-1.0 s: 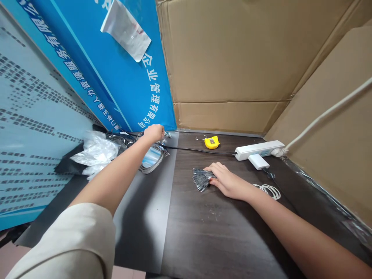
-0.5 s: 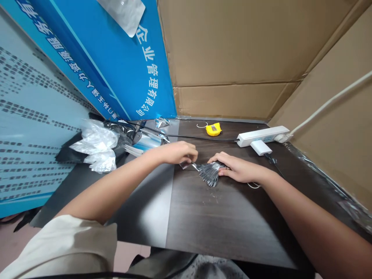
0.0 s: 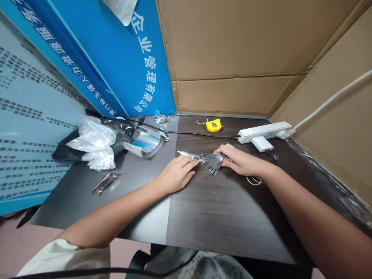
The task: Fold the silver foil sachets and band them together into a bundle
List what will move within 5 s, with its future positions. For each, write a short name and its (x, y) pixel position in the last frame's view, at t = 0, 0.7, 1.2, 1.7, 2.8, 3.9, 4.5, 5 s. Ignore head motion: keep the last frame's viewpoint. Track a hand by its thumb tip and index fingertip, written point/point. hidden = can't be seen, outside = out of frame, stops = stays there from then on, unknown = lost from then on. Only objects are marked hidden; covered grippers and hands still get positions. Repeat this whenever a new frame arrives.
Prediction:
fanned bundle of folded foil sachets: (213, 163) (207, 180) (206, 180) (204, 180) (201, 172) (201, 170) (209, 173) (206, 177)
silver foil sachet: (188, 157) (191, 161) (193, 162) (194, 161) (198, 162) hidden hidden hidden
silver foil sachet: (162, 119) (162, 119) (162, 119) (162, 119) (162, 119) (168, 117) (194, 134) (191, 157)
left hand: (194, 172)/(198, 165) (188, 178)/(188, 174) (186, 169)/(187, 171) (186, 162)/(182, 160) (194, 162)/(196, 164) (162, 117)/(168, 115) (185, 132)/(189, 133) (189, 157)/(191, 155)
right hand: (220, 162)/(214, 159) (215, 178)/(207, 173) (213, 180)/(204, 174) (211, 180)/(202, 173) (208, 174)/(198, 161) (210, 170)/(202, 166) (217, 172)/(210, 167) (213, 176)/(205, 171)

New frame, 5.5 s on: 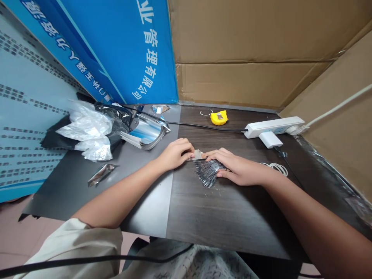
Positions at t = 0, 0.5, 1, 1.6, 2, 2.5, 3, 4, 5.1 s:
silver foil sachet: (198, 155) (195, 154) (195, 155) (201, 153) (199, 155) (198, 151) (196, 145) (197, 145) (196, 148)
left hand: (194, 154)/(193, 156) (189, 156)/(187, 155) (188, 155)/(185, 155) (194, 155)/(194, 156) (195, 158)/(196, 156) (191, 154)/(194, 153) (187, 148)/(191, 147) (188, 151)/(193, 153) (188, 149)/(191, 150)
right hand: (216, 173)/(206, 165) (216, 173)/(205, 164) (210, 176)/(201, 168) (209, 171)/(202, 161) (208, 170)/(202, 160) stops

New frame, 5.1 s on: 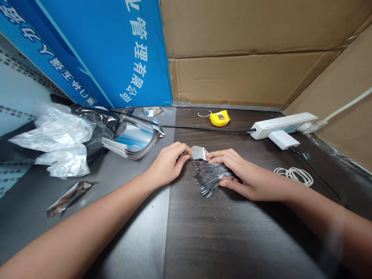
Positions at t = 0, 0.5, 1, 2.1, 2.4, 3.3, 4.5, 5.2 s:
silver foil sachet: (199, 153) (197, 155) (202, 161) (202, 165) (201, 164) (196, 145) (196, 155) (203, 159)
left hand: (187, 155)/(191, 156) (192, 160)/(194, 147) (195, 161)/(196, 162) (196, 164)/(201, 166) (195, 162)/(199, 163) (197, 166)/(194, 161) (183, 154)/(183, 153) (193, 157)/(199, 159)
right hand: (220, 181)/(207, 166) (219, 182)/(206, 166) (217, 182)/(206, 168) (212, 180)/(198, 160) (213, 178)/(202, 170) (224, 172)/(210, 162) (219, 181)/(204, 168) (217, 176)/(205, 164)

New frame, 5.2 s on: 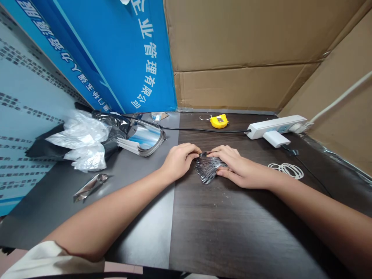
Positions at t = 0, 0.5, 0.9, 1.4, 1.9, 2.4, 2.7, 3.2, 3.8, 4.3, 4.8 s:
fanned bundle of folded foil sachets: (208, 169) (207, 168) (207, 167) (209, 163) (210, 164) (210, 164) (210, 164) (211, 179) (212, 175) (212, 175) (208, 177)
silver foil sachet: (163, 135) (163, 135) (163, 135) (163, 135) (162, 131) (163, 131) (164, 132) (193, 145) (200, 154) stops
left hand: (196, 154)/(200, 156) (197, 156)/(203, 157) (193, 151)/(195, 150) (182, 147)/(173, 140) (180, 144)/(172, 135) (181, 143)/(173, 130) (181, 143)/(174, 133) (195, 158)/(186, 157) (191, 157)/(192, 159) (193, 155)/(190, 157) (191, 154)/(187, 154)
right hand: (216, 170)/(205, 159) (215, 169)/(202, 147) (215, 167)/(201, 152) (217, 165)/(205, 151) (218, 166)/(205, 152) (218, 166)/(205, 152) (218, 166)/(205, 152) (219, 176)/(208, 169) (221, 176)/(209, 165) (220, 175)/(208, 163) (218, 177)/(205, 168)

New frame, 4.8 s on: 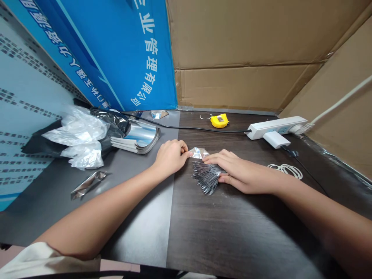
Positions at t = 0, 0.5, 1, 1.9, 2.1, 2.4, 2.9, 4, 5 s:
fanned bundle of folded foil sachets: (207, 177) (208, 173) (205, 172) (204, 170) (204, 170) (204, 170) (206, 171) (205, 171) (207, 165)
left hand: (190, 153)/(186, 154) (189, 151)/(188, 150) (196, 156)/(198, 158) (196, 157)/(199, 158) (195, 156)/(198, 158) (198, 158)/(200, 160) (199, 167)/(200, 160) (201, 168)/(200, 161) (167, 115)/(161, 112)
right hand: (217, 177)/(204, 167) (216, 175)/(204, 162) (213, 174)/(202, 162) (212, 171)/(200, 151) (212, 171)/(199, 151) (212, 171)/(199, 157) (213, 170)/(199, 156) (213, 171)/(198, 153) (216, 164)/(204, 154)

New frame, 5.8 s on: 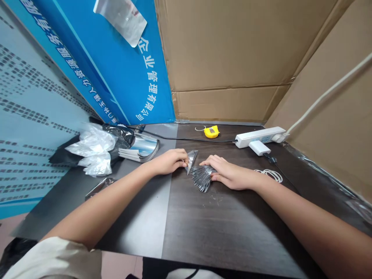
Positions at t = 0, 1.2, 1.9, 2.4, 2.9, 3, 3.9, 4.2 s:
left hand: (186, 163)/(187, 167) (185, 170)/(187, 172) (187, 165)/(186, 165) (183, 164)/(178, 164) (184, 161)/(181, 163) (186, 162)/(184, 163) (184, 160)/(185, 160) (185, 161)/(185, 160)
right hand: (210, 175)/(199, 167) (208, 180)/(198, 173) (208, 181)/(197, 173) (206, 181)/(195, 172) (203, 179)/(193, 169) stops

